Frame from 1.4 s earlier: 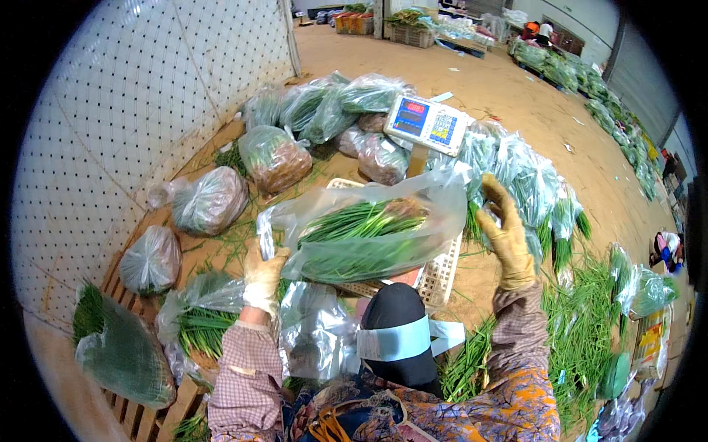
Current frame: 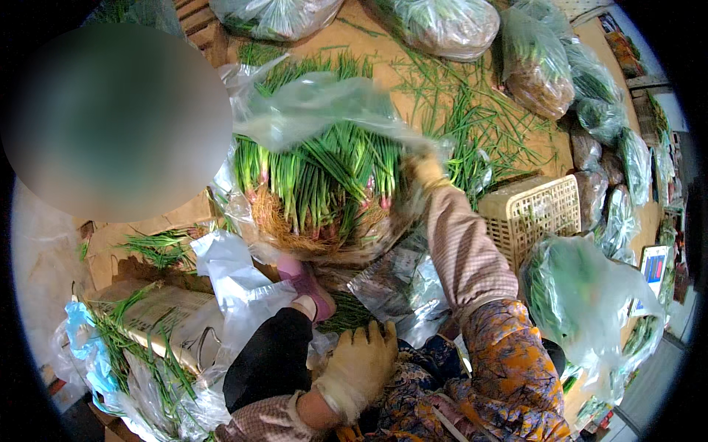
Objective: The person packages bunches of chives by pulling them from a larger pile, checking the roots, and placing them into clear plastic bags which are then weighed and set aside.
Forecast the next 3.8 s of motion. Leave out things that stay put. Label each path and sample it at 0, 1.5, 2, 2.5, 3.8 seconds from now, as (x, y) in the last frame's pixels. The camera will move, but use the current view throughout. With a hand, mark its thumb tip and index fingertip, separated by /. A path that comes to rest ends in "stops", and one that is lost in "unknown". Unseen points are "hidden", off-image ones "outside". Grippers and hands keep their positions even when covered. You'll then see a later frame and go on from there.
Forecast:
bunch of chives with roots: hidden (370, 190) (402, 207) (381, 201) (209, 231)
left hand: (382, 354)/(389, 324) (365, 277)/(333, 241) (394, 256)/(398, 249) (402, 262)/(404, 250) (253, 252)/(249, 219)
right hand: (399, 161)/(400, 153) (364, 243)/(362, 237) (396, 281)/(388, 264) (455, 231)/(450, 233) (404, 196)/(401, 185)

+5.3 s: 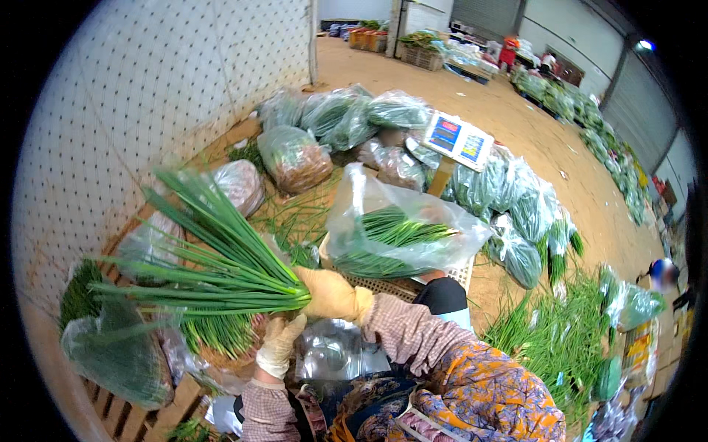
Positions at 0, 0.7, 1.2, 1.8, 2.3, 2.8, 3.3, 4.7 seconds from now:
clear bag filled with chives: (396, 234) (399, 232) (390, 251) (381, 247) (391, 235) (418, 258) (383, 246) (380, 252)
bunch of chives with roots: (243, 276) (342, 216) (404, 221) (408, 226) (421, 213) hidden hidden hidden
left hand: (298, 312)/(295, 295) (328, 208)/(325, 191) (323, 220)/(298, 200) (319, 238)/(301, 226) (294, 176)/(301, 169) (450, 217)/(454, 211) (352, 230)/(352, 233) (345, 187)/(349, 186)
right hand: (292, 305)/(286, 270) (392, 235)/(380, 218) (444, 223)/(434, 204) (434, 235)/(442, 189) (504, 181)/(498, 184) (430, 202)/(430, 198) (441, 226)/(430, 230) (435, 253)/(433, 250)

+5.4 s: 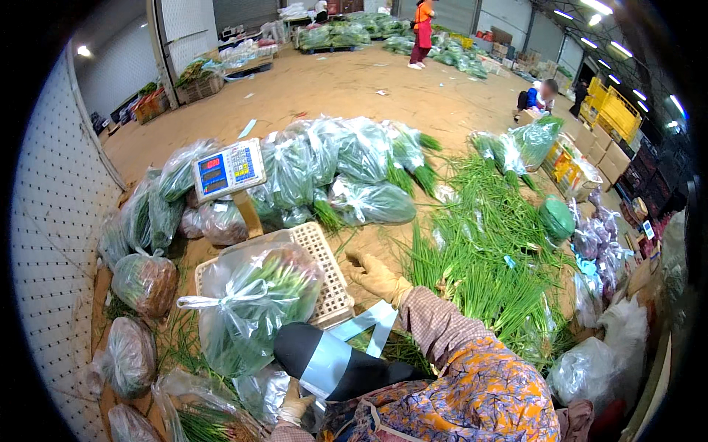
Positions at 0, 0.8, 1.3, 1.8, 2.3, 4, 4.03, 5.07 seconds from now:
clear bag filled with chives: (257, 301) (257, 301) (257, 301) (257, 301) (252, 306) (321, 127) (306, 136) (304, 160)
blue-backed strip of labels: (326, 365) (306, 374) (332, 376) (326, 386) (324, 379) stops
white label sticker: hidden (295, 358) (340, 364) (280, 247) (272, 270) hidden hidden hidden
left hand: (313, 397)/(297, 374) (304, 399)/(296, 377) (332, 398)/(330, 371) (300, 430)/(284, 408) (303, 441)/(291, 425) (242, 323)/(237, 312) (229, 335)/(226, 324) (259, 416)/(235, 406)
right hand: (354, 274)/(348, 252) (320, 363)/(308, 345) (343, 362)/(339, 356) (289, 240)/(292, 236) (263, 315)/(249, 282) (321, 50)/(337, 46) (314, 74)/(327, 65) (282, 315)/(233, 294)

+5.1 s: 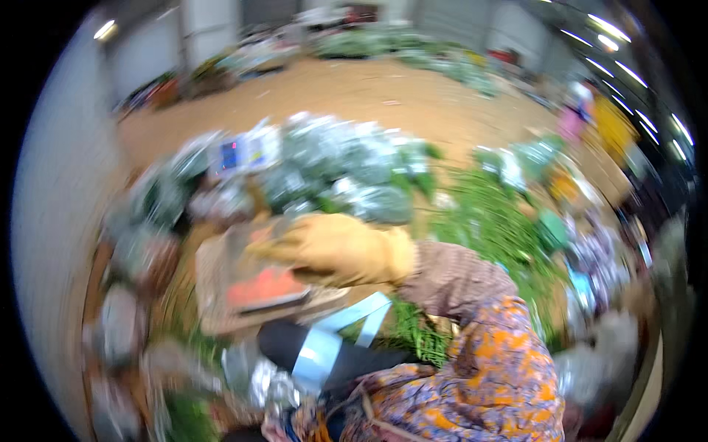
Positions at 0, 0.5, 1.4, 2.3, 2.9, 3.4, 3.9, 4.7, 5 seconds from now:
stack of empty plastic bags: hidden outside outside (247, 426) (219, 335) (156, 427) (215, 413) outside hidden
single clear plastic bag: hidden hidden hidden hidden hidden hidden (210, 367) (222, 429) (238, 405)
left hand: (248, 391)/(223, 380) outside outside (299, 384)/(276, 365) (261, 390)/(244, 378) outside outside/(232, 436) outside outside
right hand: (304, 265)/(265, 237) (249, 374)/(222, 365) (261, 407)/(237, 399) (274, 381)/(242, 358) (219, 378)/(217, 370) (238, 439)/(228, 429) (237, 355)/(216, 360) (242, 400)/(243, 402) (232, 376)/(238, 375)

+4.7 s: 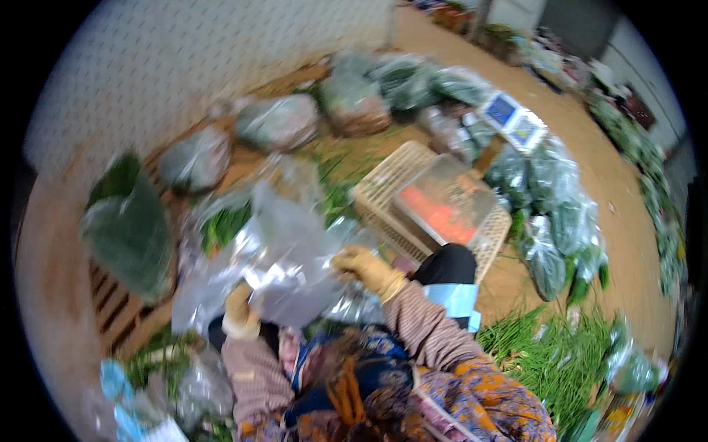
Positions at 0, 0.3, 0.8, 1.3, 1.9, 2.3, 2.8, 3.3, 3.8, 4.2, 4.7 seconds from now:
stack of empty plastic bags: (210, 293) hidden hidden hidden (213, 327) stops
single clear plastic bag: (290, 256) (338, 258) (361, 259) (358, 232) (313, 245) (317, 244) (301, 272) (252, 291) (271, 297) (261, 310) (259, 295)
left hand: (255, 294)/(254, 284) (243, 274)/(243, 271) (296, 262)/(290, 269) (253, 247)/(254, 247) (285, 226)/(269, 198) (253, 281)/(250, 278) (284, 282)/(287, 287) (240, 275)/(240, 273) (266, 292)/(265, 289) (272, 307)/(273, 302) (260, 281)/(260, 278)
right hand: (335, 257)/(330, 259) (351, 234)/(352, 240) (331, 247)/(332, 239) (416, 207)/(404, 207) (337, 207)/(334, 189) (392, 168)/(385, 158) (324, 275)/(321, 279) (215, 253)/(226, 246) (225, 255)/(229, 241) (232, 264)/(239, 246) (235, 240)/(238, 244)

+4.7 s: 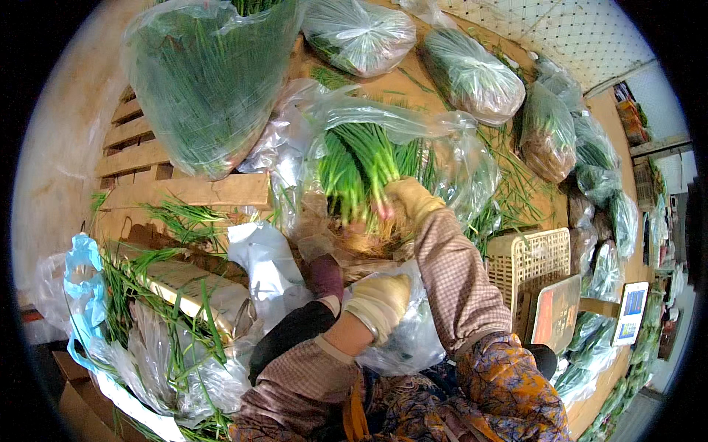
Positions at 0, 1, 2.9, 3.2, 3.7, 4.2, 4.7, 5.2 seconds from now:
single clear plastic bag: (400, 331) (454, 378) (454, 378) (454, 378) (454, 378) (464, 330) (404, 307) (412, 328)
bunch of chives with roots: (365, 171) (445, 207) (465, 229) (444, 236) (482, 241) (545, 239) (386, 322) hidden
left hand: (398, 294)/(397, 285) (451, 266)/(454, 256) (444, 275)/(445, 261) (448, 268)/(450, 259) (460, 296)/(464, 275) (400, 232)/(403, 239) (367, 250)/(367, 232) (408, 323)/(420, 302)
right hand: (384, 189)/(379, 193) (461, 307)/(463, 282) (474, 275)/(478, 262) (584, 249)/(577, 233) (466, 284)/(455, 271) (508, 270)/(499, 257) (414, 326)/(414, 318) (344, 216)/(374, 207)

